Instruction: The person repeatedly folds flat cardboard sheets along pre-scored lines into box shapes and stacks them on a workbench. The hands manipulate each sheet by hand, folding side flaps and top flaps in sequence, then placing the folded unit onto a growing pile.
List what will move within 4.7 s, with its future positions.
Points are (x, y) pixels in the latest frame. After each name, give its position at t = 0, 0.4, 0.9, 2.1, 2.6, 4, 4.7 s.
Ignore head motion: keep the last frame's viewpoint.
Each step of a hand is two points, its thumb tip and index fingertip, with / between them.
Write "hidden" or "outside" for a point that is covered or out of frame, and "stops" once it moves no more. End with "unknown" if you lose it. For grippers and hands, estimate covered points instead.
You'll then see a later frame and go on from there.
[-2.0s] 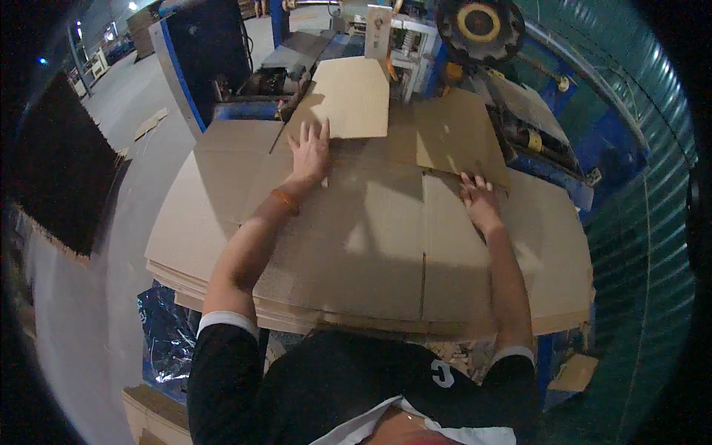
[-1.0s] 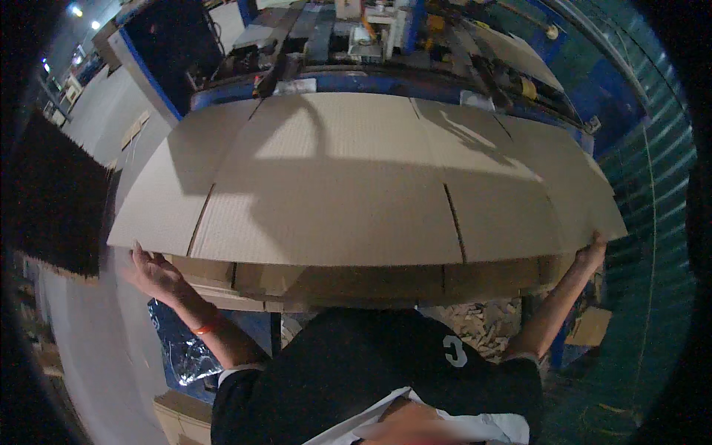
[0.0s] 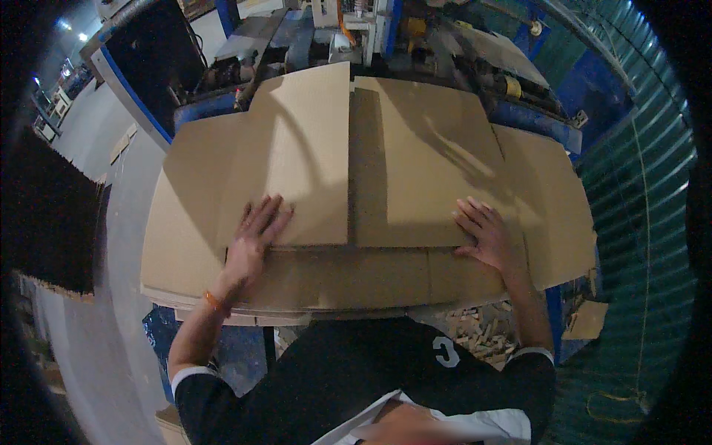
brown cardboard box blank: (373, 161) (371, 98) (361, 35) hidden hidden hidden hidden
brown cardboard box blank: (373, 273) (373, 273) (363, 194) (393, 99) (327, 242) (378, 216) (383, 156)
left hand: (273, 239)/(289, 211) (293, 135)/(291, 104) (168, 269)/(148, 267) (162, 229)/(194, 220) (148, 260)/(149, 249) (257, 275)/(266, 250) (289, 231)/(308, 202)
right hand: (455, 249)/(457, 214) (442, 156)/(445, 134) (548, 264)/(562, 257) (639, 77)/(638, 76) (525, 204)/(534, 185) (431, 309)/(419, 300) (444, 231)/(447, 190)

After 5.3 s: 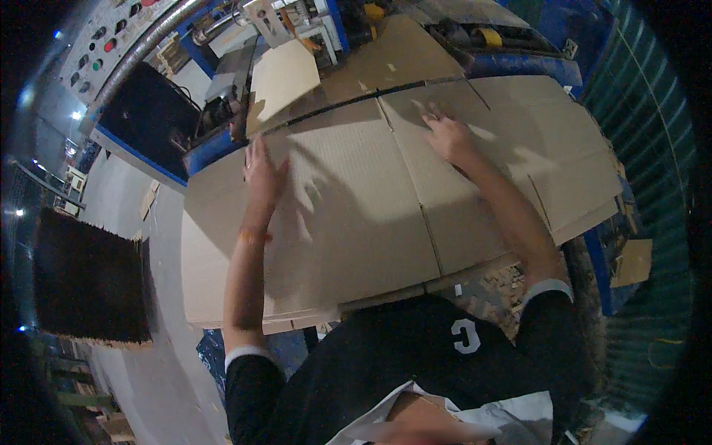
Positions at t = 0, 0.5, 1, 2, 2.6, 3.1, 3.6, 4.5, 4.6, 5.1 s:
brown cardboard box blank: (373, 189) (388, 185) (396, 186) (372, 163) (355, 112) (339, 50) hidden hidden hidden hidden
brown cardboard box blank: hidden hidden hidden (385, 177) (385, 177) (385, 177) (361, 179) (374, 179) (373, 176) (355, 130)
left hand: (278, 165)/(252, 140) (210, 293)/(191, 297) (149, 295)/(143, 293) (291, 252)/(303, 224) (284, 175)/(287, 148) (202, 259)/(178, 257) (184, 289)/(168, 295) (292, 278)/(304, 253) (291, 274)/(304, 249) (282, 231)/(286, 197)
right hand: (428, 137)/(425, 115) (569, 203)/(587, 205) (588, 177)/(596, 175) (489, 223)/(484, 192) (462, 140)/(455, 117) (564, 190)/(580, 181) (580, 184)/(594, 178) (489, 258)/(471, 241) (489, 249)/(471, 232) (464, 174)/(456, 137)

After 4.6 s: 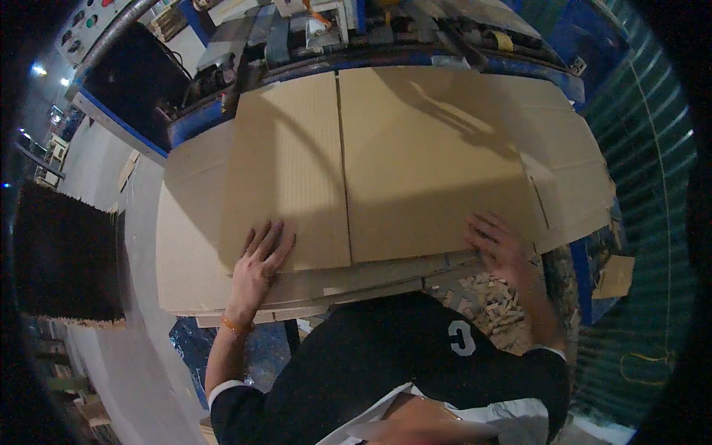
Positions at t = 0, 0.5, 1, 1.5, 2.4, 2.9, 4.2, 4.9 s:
brown cardboard box blank: (373, 165) (356, 114) (356, 86) (351, 57) hidden hidden hidden hidden
brown cardboard box blank: (195, 217) (195, 217) (195, 217) (195, 217) (385, 162) (398, 167) (380, 135) (386, 60)
left hand: (279, 263)/(294, 236) (271, 215)/(279, 179) (281, 149)/(273, 117) (264, 193)/(233, 165) (174, 268)/(162, 275) (171, 274)/(152, 284) (289, 242)/(304, 210) (261, 137)/(243, 109)
right hand: (482, 251)/(468, 233) (464, 173)/(461, 135) (442, 138)/(445, 113) (540, 197)/(546, 173) (578, 225)/(588, 222) (613, 161)/(622, 158) (459, 215)/(450, 181) (458, 148)/(454, 128)

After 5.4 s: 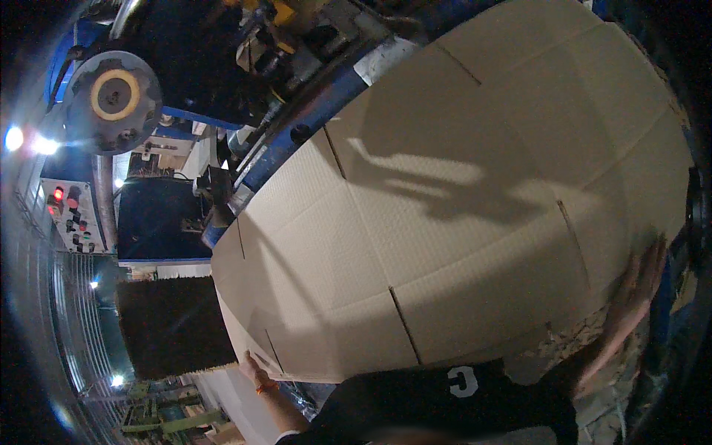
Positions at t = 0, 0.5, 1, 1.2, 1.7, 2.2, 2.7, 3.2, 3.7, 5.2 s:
brown cardboard box blank: (384, 222) (333, 261) (312, 317) (326, 292) (300, 239) (300, 145) (278, 122) hidden hidden hidden
brown cardboard box blank: hidden hidden (580, 299) (580, 299) (580, 299) (580, 299) (580, 299) (309, 328) (273, 357) (240, 166)
left hand: (244, 350)/(249, 354) (211, 367)/(211, 361) (263, 367)/(253, 361) (303, 356)/(299, 341) (279, 311)/(263, 288) (260, 222)/(236, 208) (242, 327)/(225, 331) (235, 354)/(227, 361) (248, 355)/(248, 348) (258, 271)/(228, 266)
right hand: (637, 257)/(655, 238) (659, 213)/(672, 198) (567, 362)/(577, 354) (503, 346)/(483, 346) (461, 279)/(441, 255) (399, 143)/(389, 120) (646, 196)/(671, 196) unknown

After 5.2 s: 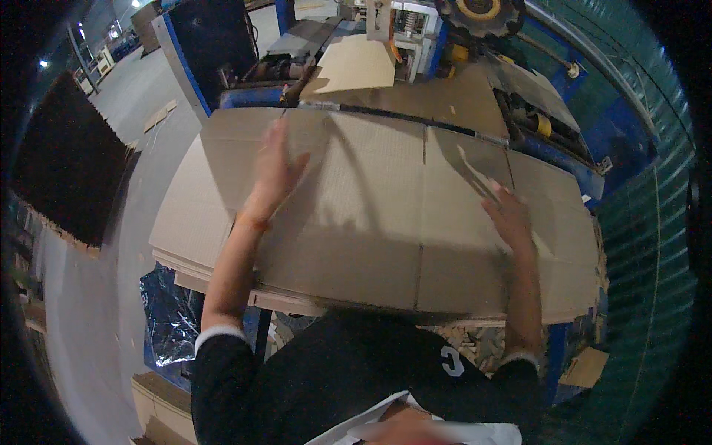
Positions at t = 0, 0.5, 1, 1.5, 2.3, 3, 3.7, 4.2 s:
brown cardboard box blank: (378, 206) (375, 203) (387, 193) (390, 222) (405, 150) (419, 68) hidden hidden
brown cardboard box blank: hidden hidden hidden (562, 248) (562, 248) (562, 248) (430, 212) (402, 213)
left hand: (294, 158)/(275, 128) (196, 220)/(167, 222) (161, 223)/(149, 229) (214, 254)/(211, 233) (300, 189)/(312, 157) (177, 216)/(156, 212) (160, 216)/(165, 209) (281, 269)/(299, 247)
right hand: (489, 202)/(499, 183) (552, 291)/(567, 291) (610, 251)/(615, 248) (482, 329)/(484, 314) (453, 234)/(460, 199) (548, 283)/(568, 284) (596, 281)/(605, 275) (453, 318)/(448, 306)

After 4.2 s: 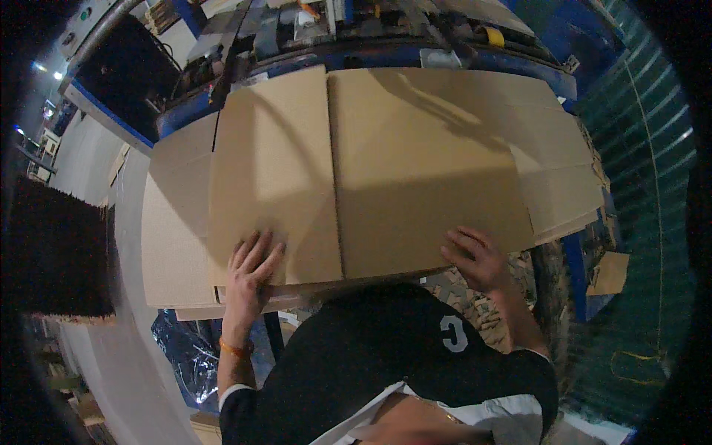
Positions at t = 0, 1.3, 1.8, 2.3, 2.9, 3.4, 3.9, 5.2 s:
brown cardboard box blank: (362, 172) (352, 19) hidden hidden hidden hidden hidden hidden
brown cardboard box blank: (178, 217) (178, 217) (382, 157) (359, 180) (353, 159) (341, 82) (279, 34) hidden
brown cardboard box blank: hidden hidden hidden hidden (343, 184) (343, 184) (343, 184) (360, 178)
left hand: (265, 271)/(272, 243) (145, 257)/(139, 278) (125, 287)/(121, 282) (157, 282)/(155, 274) (274, 254)/(288, 225) (278, 131)/(276, 96) (165, 266)/(150, 294) (155, 275)/(144, 261)
right hand: (454, 263)/(444, 252) (547, 195)/(571, 199) (571, 194)/(578, 193) (596, 213)/(606, 203) (442, 240)/(436, 212) (422, 125)/(422, 94) (558, 190)/(569, 179) (599, 228)/(613, 216)

